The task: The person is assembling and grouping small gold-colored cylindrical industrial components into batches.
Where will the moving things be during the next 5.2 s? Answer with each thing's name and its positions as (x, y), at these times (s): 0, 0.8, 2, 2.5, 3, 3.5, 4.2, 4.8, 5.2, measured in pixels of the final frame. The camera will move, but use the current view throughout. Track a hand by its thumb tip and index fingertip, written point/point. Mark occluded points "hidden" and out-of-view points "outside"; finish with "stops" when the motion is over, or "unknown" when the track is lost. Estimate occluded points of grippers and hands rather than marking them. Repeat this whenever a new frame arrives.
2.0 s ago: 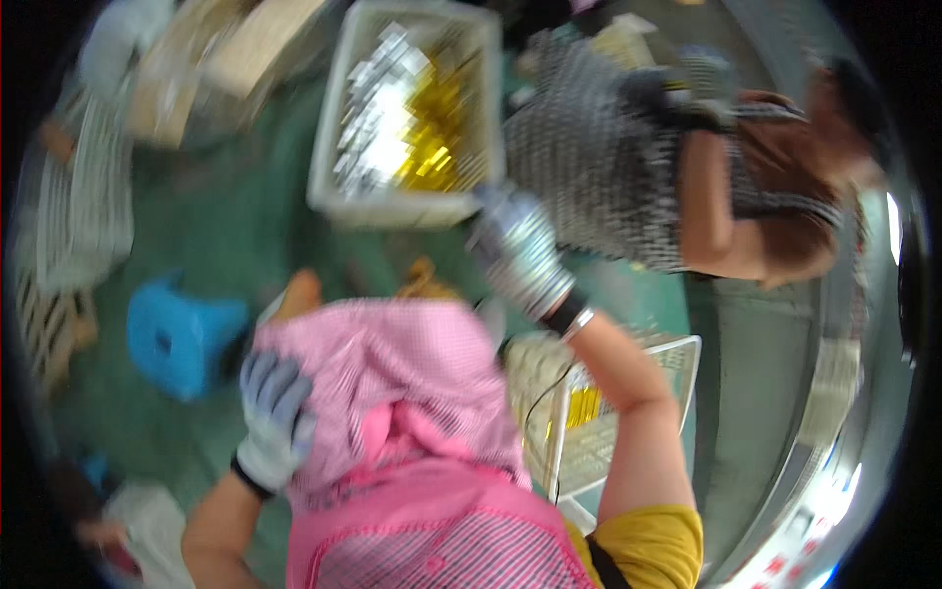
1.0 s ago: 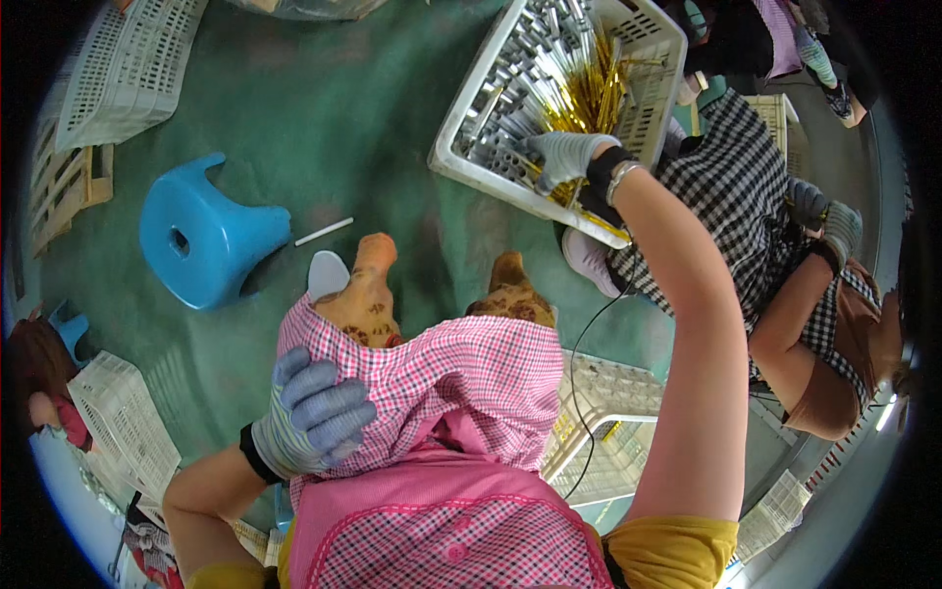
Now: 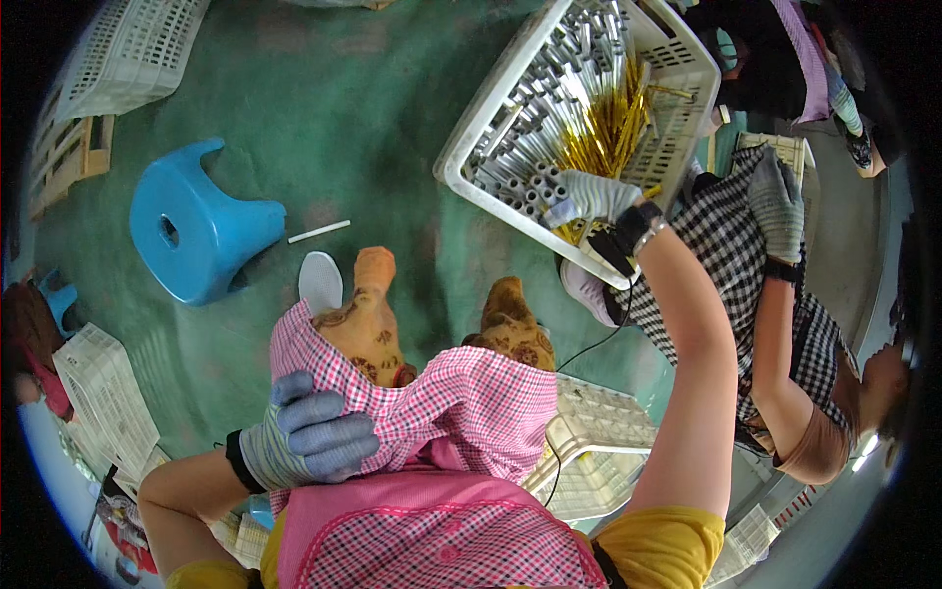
bundle of gold and silver tubes: (567, 203) (561, 196) (415, 476) (428, 479) (435, 477) (433, 478) (429, 455) (423, 458) (441, 449)
single gold and silver tube: hidden (547, 336) (547, 336) (547, 336) (511, 253) (489, 341) outside hidden hidden
left hand: (358, 458)/(371, 444) (332, 414)/(362, 351) (407, 508)/(444, 463) (388, 501)/(412, 461) (386, 496)/(416, 463) (398, 493)/(428, 460) (397, 468)/(417, 439) (378, 483)/(371, 430) (385, 445)/(400, 408)
right hand: (546, 229)/(538, 192) (539, 189)/(528, 174) (390, 494)/(394, 460) (542, 277)/(543, 259) (499, 236)/(501, 232) (565, 311)/(568, 300) (488, 487)/(481, 475) (445, 495)/(453, 463) (441, 481)/(462, 454)

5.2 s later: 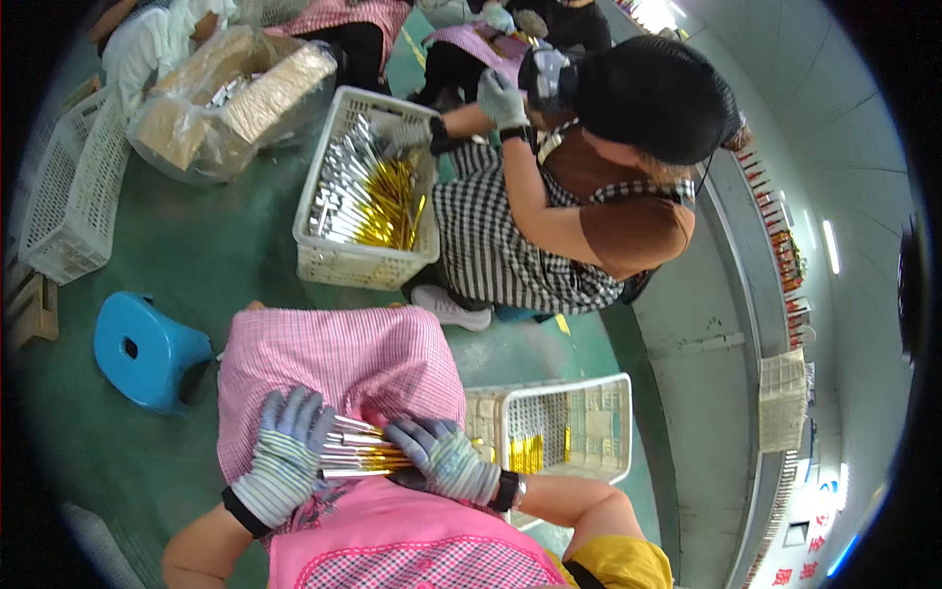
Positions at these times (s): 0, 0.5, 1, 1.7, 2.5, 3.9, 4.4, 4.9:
bunch of short gold-tipped silver tubes: hidden hidden hidden hidden hidden (306, 500) (338, 461) (359, 419)
left hand: (336, 474)/(320, 412) (327, 479)/(314, 428) (333, 472)/(331, 447) (353, 485)/(349, 458) (335, 472)/(326, 442) (330, 520)/(326, 525) (343, 471)/(339, 454) (369, 392)/(369, 384)
right hand: (397, 479)/(385, 427) (398, 479)/(381, 436) (401, 474)/(378, 432) (388, 469)/(383, 447) (408, 432)/(406, 421) (450, 443)/(451, 434) (436, 434)/(431, 414) (436, 409)/(437, 395)

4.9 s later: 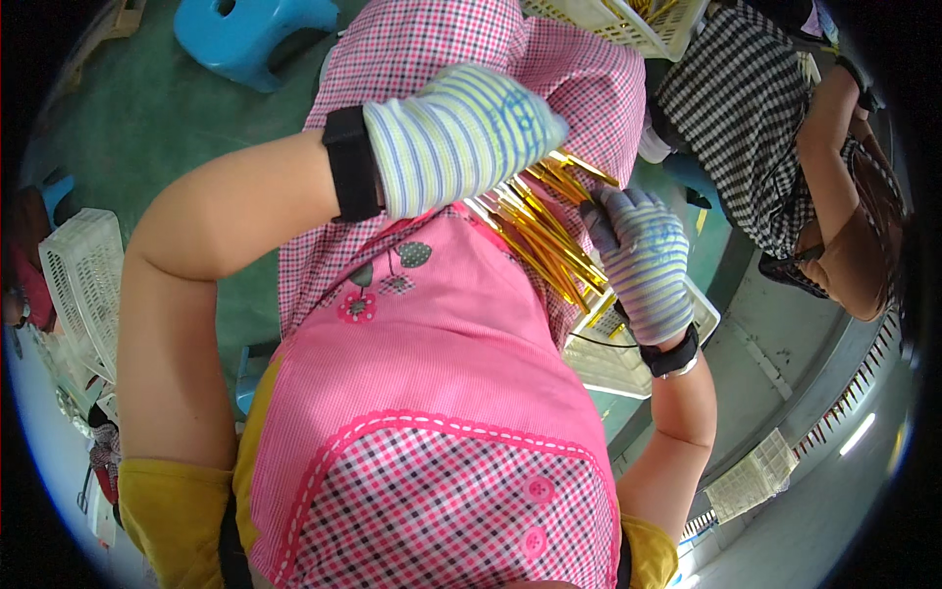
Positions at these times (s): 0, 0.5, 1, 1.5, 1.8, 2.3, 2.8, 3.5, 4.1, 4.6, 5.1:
bunch of short gold-tipped silver tubes: (500, 163) (568, 126) (474, 103) (343, 91) (420, 181) (399, 98) (382, 174) (364, 293) (381, 185) (422, 213) (485, 291)
left hand: (525, 135)/(527, 126) (543, 127)/(554, 113) (509, 200)/(549, 167) (376, 146)/(362, 147) (437, 222)/(450, 172) (399, 141)/(420, 92) (510, 215)/(566, 198) (374, 338)/(348, 336) (404, 236)/(412, 193) (446, 257)/(449, 213) (470, 257)/(499, 235)
right hand: (592, 214)/(603, 198) (649, 245)/(650, 222) (559, 231)/(526, 237) (662, 179)/(673, 179) (522, 188)/(528, 156) (583, 263)/(594, 238) (633, 322)/(610, 348) (575, 286)/(594, 264) (565, 232)/(587, 201) (532, 275)/(537, 254) (611, 319)/(594, 310)

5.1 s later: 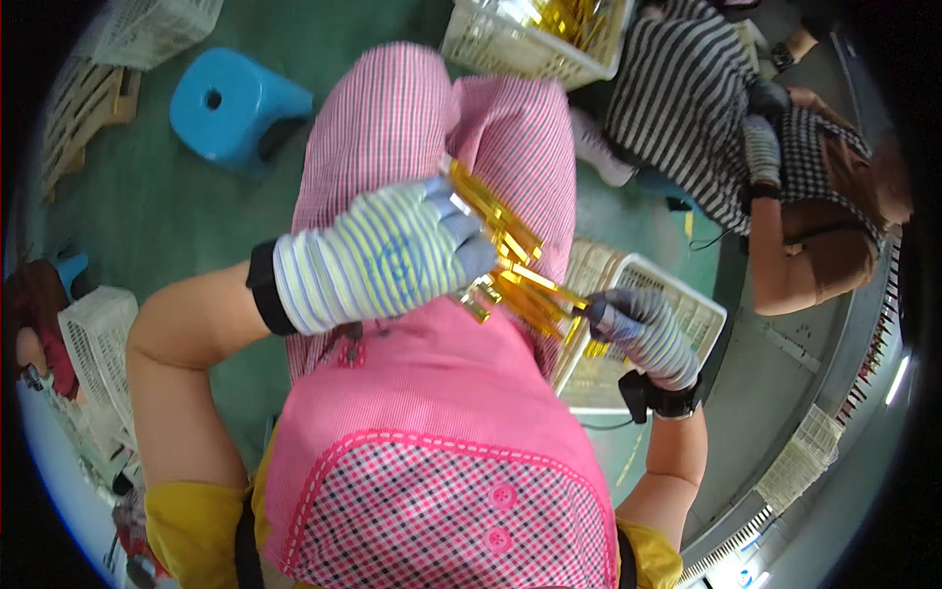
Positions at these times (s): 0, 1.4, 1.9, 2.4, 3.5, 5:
bundle of gold and silver tubes: (515, 292) (515, 292) (515, 292) (515, 292) (515, 292) (480, 261)
bunch of short gold-tipped silver tubes: (474, 294) (425, 82) outside hidden hidden hidden
small bunch of gold tubes: (495, 209) (495, 209) (495, 209) (485, 184) (444, 170) (546, 140)
left hand: (458, 271)/(477, 249) (441, 102)/(432, 120) outside (417, 153)/(433, 102) (419, 190)/(435, 134) (424, 268)/(453, 218)
right hand: (593, 311)/(580, 311) (589, 262)/(593, 237) (592, 288)/(600, 262) (517, 209)/(517, 179) (495, 180)/(506, 163) (495, 150)/(495, 129)

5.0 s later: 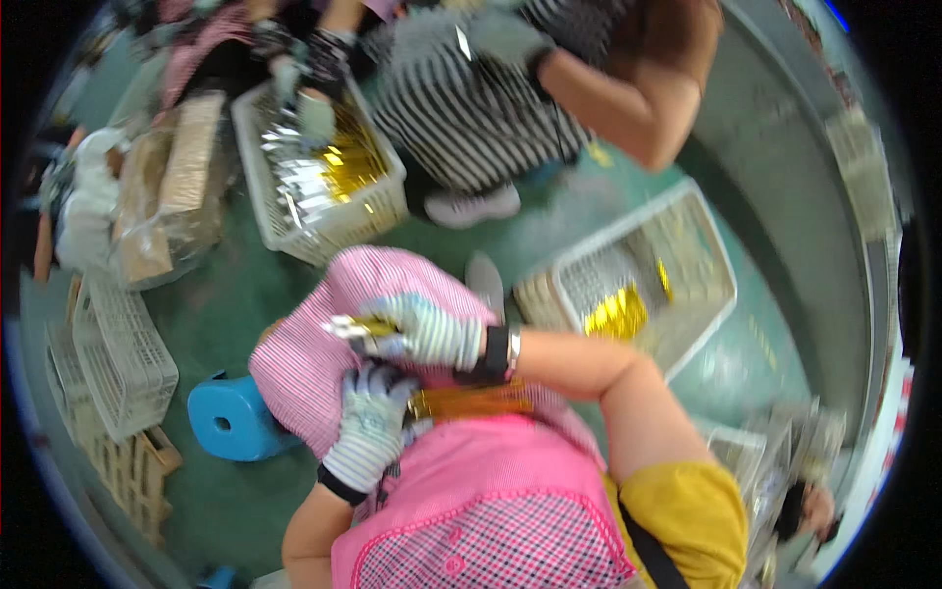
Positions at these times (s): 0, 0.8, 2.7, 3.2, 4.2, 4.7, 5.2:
bundle of gold and silver tubes: (442, 402) (420, 413) (422, 386) (413, 386) (458, 415) stops
small bunch of gold tubes: (368, 325) (602, 322) (620, 326) stops
small handful of silver tube ends: hidden hidden hidden hidden (388, 420) (386, 430) (374, 438)
left hand: (427, 427)/(410, 385) (413, 432)/(393, 397) (388, 396)/(382, 370) (404, 390)/(398, 374) (417, 442)/(426, 423) (396, 440)/(397, 422) (374, 439)/(387, 453)
right hand: (362, 352)/(355, 331) (592, 337)/(600, 335) (555, 259)/(555, 257) (430, 386)/(427, 367) (447, 397)/(452, 376) (434, 386)/(443, 363) (424, 372)/(401, 357)

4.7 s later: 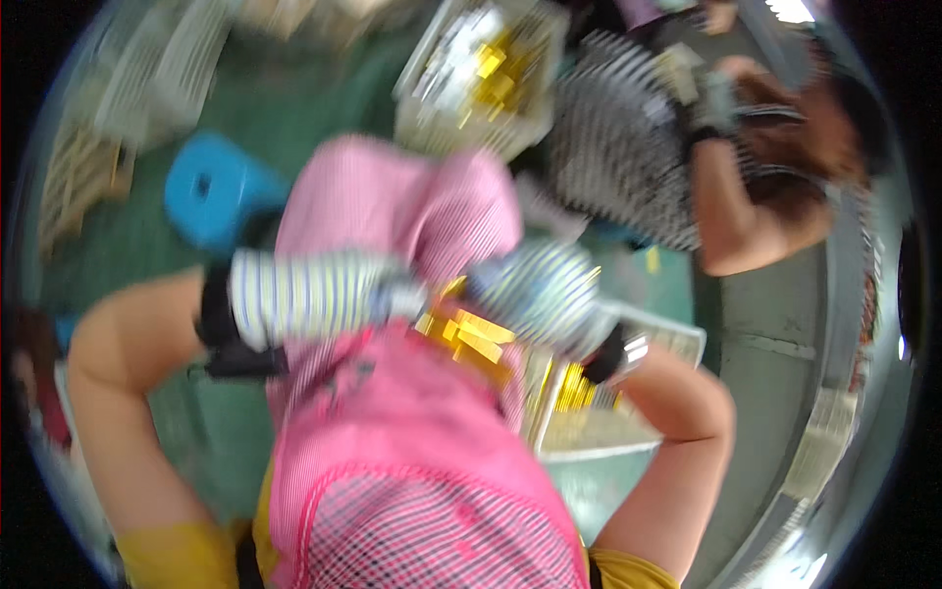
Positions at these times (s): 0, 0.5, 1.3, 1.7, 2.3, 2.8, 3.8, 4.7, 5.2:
bundle of gold and silver tubes: (459, 336) (459, 336) (459, 336) (459, 336) (459, 336) (459, 336) (459, 336) (459, 336) (424, 319)
small handful of silver tube ends: (403, 300) (391, 297) hidden hidden (429, 285) hidden hidden hidden (387, 232)
left hand: (411, 315)/(413, 303) (400, 296)/(380, 323) (414, 300)/(419, 282) (400, 321)/(406, 305) (402, 282)/(427, 263) (404, 312)/(411, 293) (393, 329)/(400, 321) (426, 320)/(419, 322) (369, 238)/(390, 214)
right hand: (470, 299)/(493, 287) (476, 281)/(478, 251) (465, 292)/(468, 269) (424, 415)/(404, 384) (480, 444)/(434, 389) (442, 324)/(443, 331) (415, 230)/(397, 185) (453, 351)/(423, 280) (443, 303)/(436, 304)

